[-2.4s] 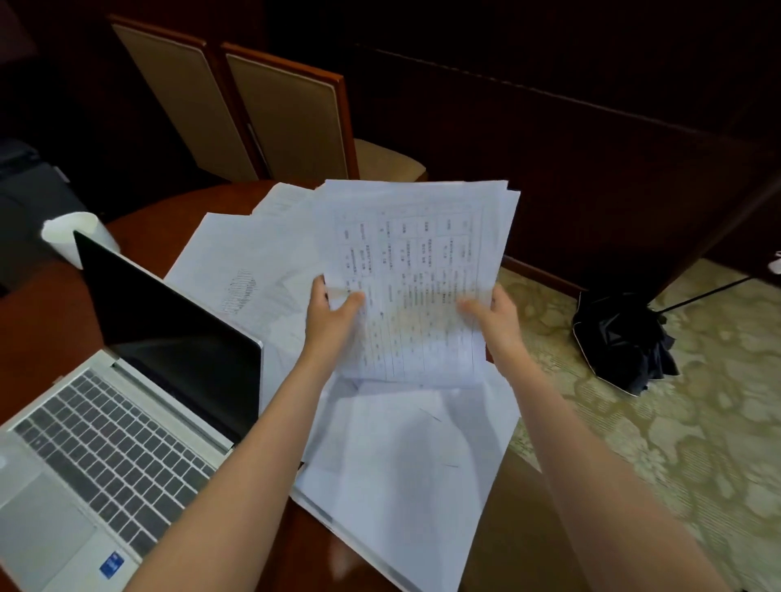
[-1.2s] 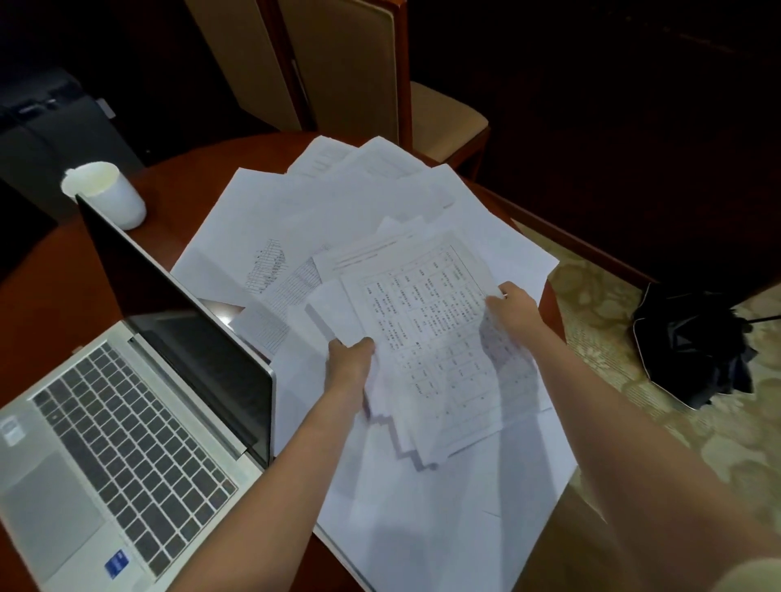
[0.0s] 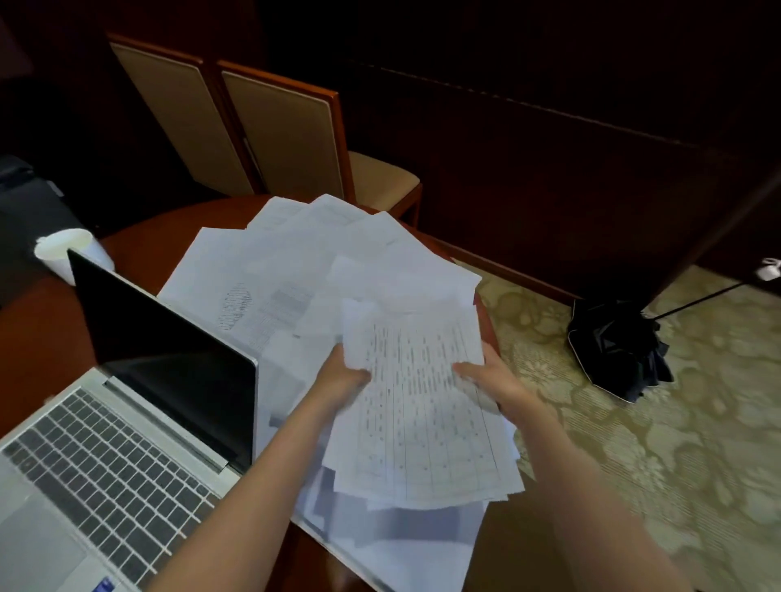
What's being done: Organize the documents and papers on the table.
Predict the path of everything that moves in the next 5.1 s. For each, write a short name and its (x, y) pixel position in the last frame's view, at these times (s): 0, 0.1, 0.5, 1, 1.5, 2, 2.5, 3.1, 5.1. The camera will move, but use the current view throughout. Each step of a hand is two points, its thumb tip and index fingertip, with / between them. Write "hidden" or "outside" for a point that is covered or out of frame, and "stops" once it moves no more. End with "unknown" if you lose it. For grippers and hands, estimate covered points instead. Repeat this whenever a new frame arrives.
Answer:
sheaf of printed forms: (417, 403) (417, 413) (440, 347) (435, 327) (425, 337) (499, 356) (454, 413) (500, 440) hidden
blank white sheet: hidden hidden hidden hidden hidden (363, 322) (369, 316) (440, 322) (431, 466)
left hand: (372, 369)/(360, 342) (370, 377)/(365, 345) (372, 342)/(364, 308) (378, 310)/(344, 268) (371, 284)/(346, 264) (368, 359)/(369, 373) (369, 362)/(368, 358) (401, 282)/(414, 279) (313, 424)/(287, 431)
right hand: (451, 363)/(454, 337) (454, 377)/(462, 358) (476, 368)/(478, 356) (482, 351)/(493, 329) (470, 338)/(478, 322) (544, 373)/(547, 364) (510, 408)/(512, 403) (534, 433)/(540, 429) (392, 454)/(394, 414)

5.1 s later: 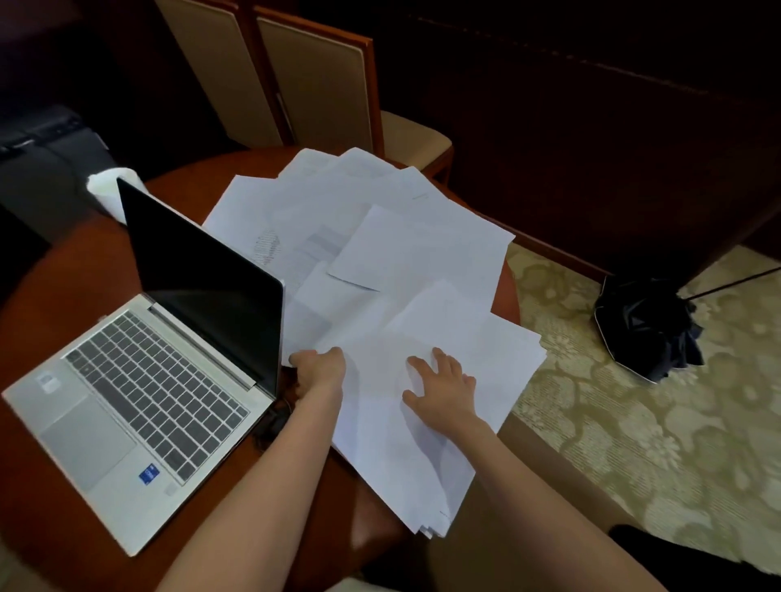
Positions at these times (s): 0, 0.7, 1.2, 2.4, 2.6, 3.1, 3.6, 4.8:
thick stack of white paper: (427, 415) (427, 415) (429, 446) (449, 414) (450, 413) (461, 426) (477, 441) (533, 319)
blank white sheet: (327, 320) (378, 217) (416, 326) (453, 404) hidden hidden hidden hidden
left hand: (333, 355)/(309, 362) (374, 190)/(363, 148) (486, 300)/(449, 245) (409, 374)/(383, 349) (404, 384)/(386, 349) (374, 366)/(371, 339) (358, 361)/(339, 329) (441, 289)/(437, 279)
right hand: (405, 387)/(410, 353) (405, 375)/(406, 339) (454, 347)/(436, 319) (485, 419)/(489, 414) (477, 410)/(482, 410) (512, 446)/(520, 424) (528, 463)/(533, 448) (531, 366)/(549, 345)

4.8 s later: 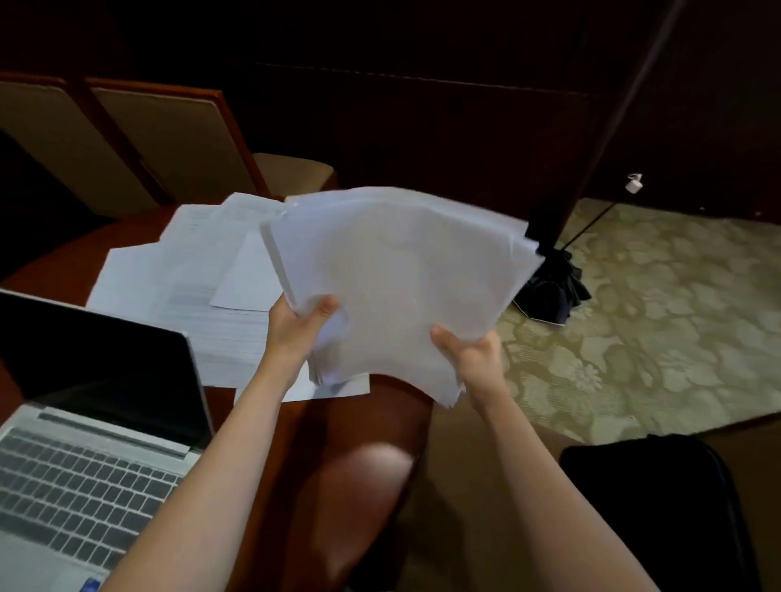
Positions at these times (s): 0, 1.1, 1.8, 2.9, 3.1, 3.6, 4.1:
thick stack of white paper: (393, 287) (343, 308) (342, 257) (319, 358) (312, 354) stops
left hand: (336, 293)/(329, 285) (287, 260)/(244, 217) (237, 269)/(227, 260) (229, 386)/(192, 371) (220, 374)/(186, 366) (224, 375)/(188, 365) (216, 400)/(162, 375)
right hand: (430, 333)/(439, 311) (388, 296)/(407, 263) (415, 286)/(412, 280) (391, 310)/(386, 288) (382, 312)/(384, 292) (387, 311)/(388, 295) (383, 317)/(382, 300)

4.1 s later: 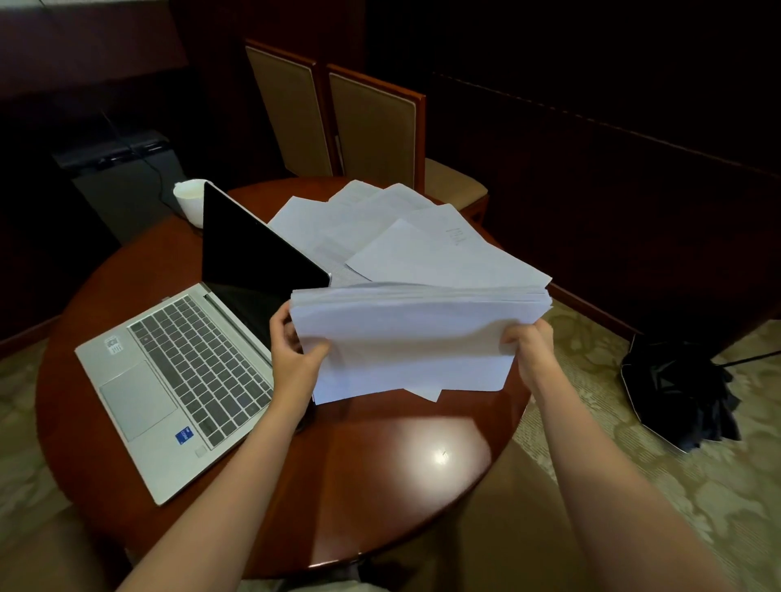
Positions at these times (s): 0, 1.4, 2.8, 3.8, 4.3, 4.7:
thick stack of white paper: (417, 339) (467, 329) (487, 430) (433, 407) stops
blank white sheet: (427, 259) (427, 259) (427, 259) (427, 259) (425, 247) (442, 248)
blank white sheet: (425, 393) (425, 393) (425, 393) (431, 294) (431, 295) (440, 301)
left hand: (330, 341)/(302, 302) (431, 329)/(428, 306) (434, 390)/(398, 327) (383, 327)/(387, 310) (394, 331)/(399, 328) (402, 335)/(421, 314)
right hand: (497, 339)/(504, 323) (513, 427)/(517, 394) (527, 465)/(543, 464) (497, 369)/(538, 367) (458, 286)/(462, 296) (488, 308)/(485, 306)

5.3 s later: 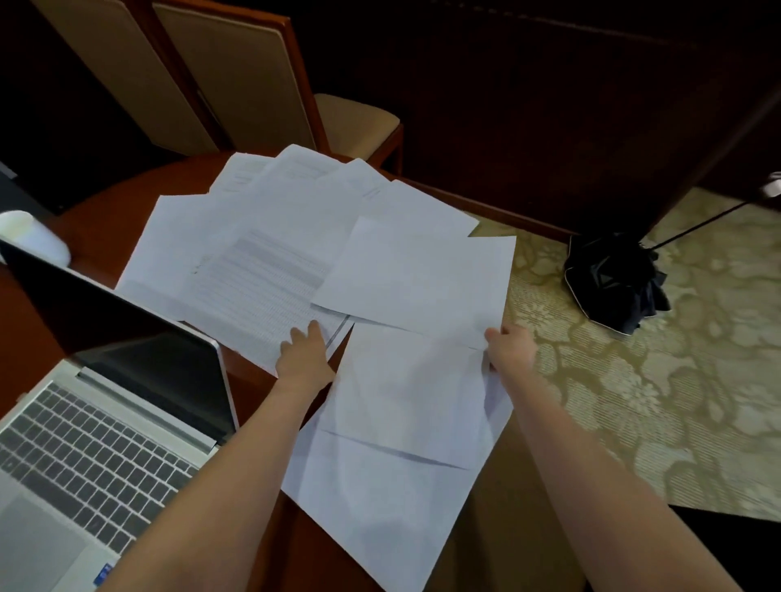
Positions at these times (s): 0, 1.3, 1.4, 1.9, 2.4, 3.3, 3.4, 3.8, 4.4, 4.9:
thick stack of white paper: (384, 494) (384, 494) (384, 494) (384, 494) (384, 494) (384, 494) (384, 494) (384, 494) (413, 469) (400, 441)
blank white sheet: (421, 281) (455, 316) (449, 342) (419, 370) (426, 369) (426, 311) (422, 313) (427, 353) (411, 461) (400, 439)
sheet with a printed table: (262, 299) (407, 406) (403, 430) hidden hidden hidden hidden hidden hidden hidden
left hand: (324, 370)/(311, 324) (332, 404)/(372, 410) (315, 384)/(340, 387) (375, 368)/(345, 330) (374, 340)/(380, 321) (352, 277)/(342, 259) (352, 285)/(337, 260) (365, 293)/(359, 264) (375, 379)/(358, 333) (362, 345)/(342, 312)
right hand: (496, 336)/(489, 344) (573, 344)/(554, 340) (578, 350)/(569, 349) (508, 294)/(537, 285) (485, 331)/(484, 322) (500, 320)/(507, 287) (496, 329)/(503, 291) (491, 352)/(488, 330) (468, 451)/(516, 445) (461, 375)/(502, 357)

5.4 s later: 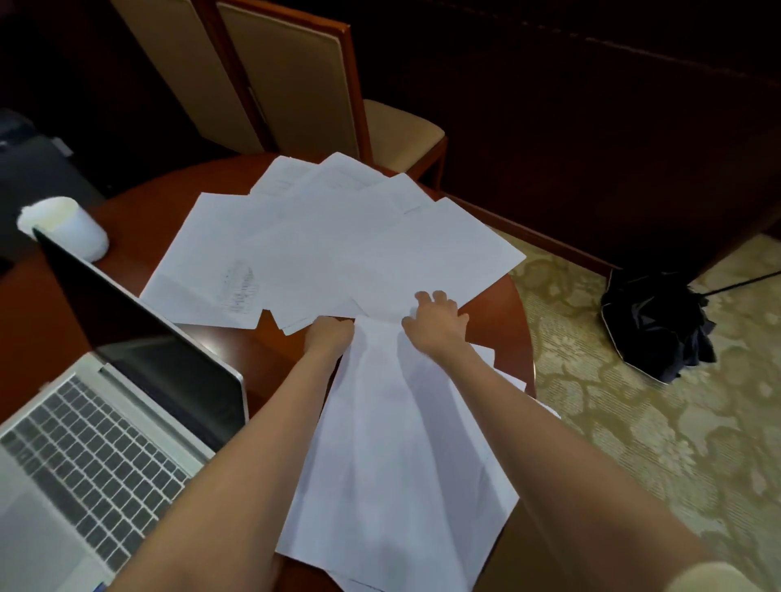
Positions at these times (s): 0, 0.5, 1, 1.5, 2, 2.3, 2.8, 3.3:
thick stack of white paper: (403, 458) (417, 433) stops
loose bunch of white sheets: (384, 250) (388, 252) (376, 256) (354, 251) (354, 237) (359, 239) (414, 221) (395, 263)
left hand: (343, 327)/(351, 336) (387, 356)/(391, 323) (305, 288)/(265, 304) (302, 299)/(285, 302) (324, 295)/(315, 298) (344, 296)/(335, 300) (297, 248)/(278, 269) (319, 272)/(326, 278)
right hand: (410, 314)/(422, 295) (422, 292)/(440, 281) (434, 282)/(482, 277) (412, 277)/(418, 276) (385, 262)/(397, 265) (388, 267)/(392, 264) (461, 269)/(464, 263) (474, 287)/(479, 282)

